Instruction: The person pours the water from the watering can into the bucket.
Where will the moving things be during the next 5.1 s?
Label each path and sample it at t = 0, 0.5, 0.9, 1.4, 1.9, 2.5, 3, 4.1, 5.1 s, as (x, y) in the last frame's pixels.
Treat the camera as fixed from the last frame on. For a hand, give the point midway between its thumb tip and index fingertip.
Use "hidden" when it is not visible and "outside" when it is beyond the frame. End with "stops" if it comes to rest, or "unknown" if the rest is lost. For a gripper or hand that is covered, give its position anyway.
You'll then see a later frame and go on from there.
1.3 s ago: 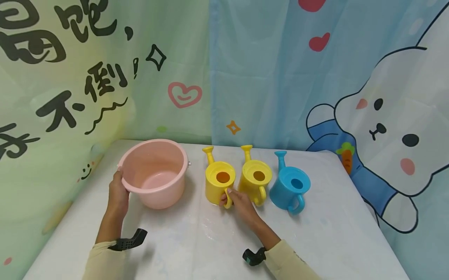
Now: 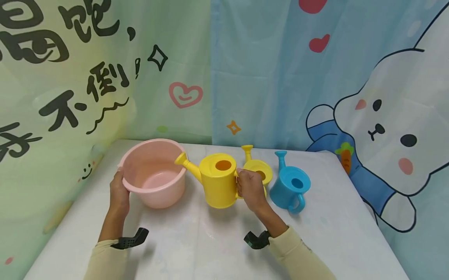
yellow watering can: (219, 180) (220, 177) (219, 174) (218, 169) (217, 166) (216, 164) (214, 162) (212, 160) (211, 159)
right hand: (244, 177) (244, 168) (242, 162) (234, 155) (230, 151) (225, 148) (223, 145) (219, 142) (220, 141)

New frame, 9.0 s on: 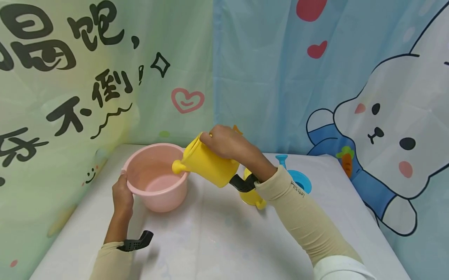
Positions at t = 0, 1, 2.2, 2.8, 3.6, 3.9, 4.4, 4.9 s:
yellow watering can: (210, 161) (208, 161) (214, 163) (217, 169) (219, 169) (222, 170) (222, 178) (219, 182)
right hand: (215, 144) (213, 143) (226, 149) (231, 157) (240, 163) (243, 167) (239, 175) (236, 182)

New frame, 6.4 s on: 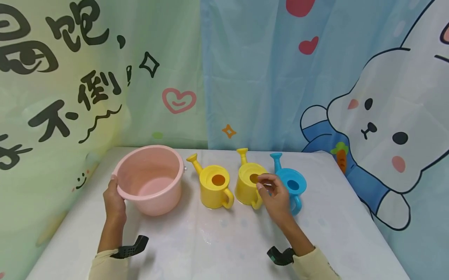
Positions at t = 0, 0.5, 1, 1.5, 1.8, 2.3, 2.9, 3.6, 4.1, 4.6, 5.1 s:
yellow watering can: (250, 184) (250, 184) (251, 184) (251, 186) (250, 192) (253, 180) (237, 177) (223, 180) (214, 184) (209, 184) (207, 179)
right hand: (263, 179) (267, 187) (260, 190) (262, 191) (269, 191) (275, 180) (261, 170) (248, 167) (239, 171) (231, 169) (222, 162)

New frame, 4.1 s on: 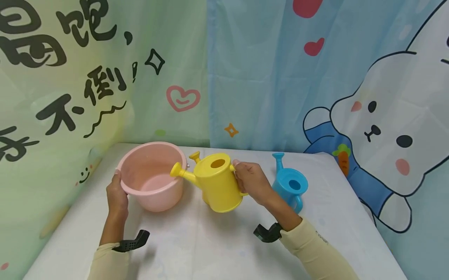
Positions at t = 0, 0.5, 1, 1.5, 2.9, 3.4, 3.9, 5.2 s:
yellow watering can: (218, 183) (213, 182) (211, 177) (209, 175) (206, 170) (204, 169) (204, 168) (202, 165)
right hand: (242, 170) (234, 169) (225, 161) (220, 159) (216, 151) (213, 150) (211, 149) (206, 145)

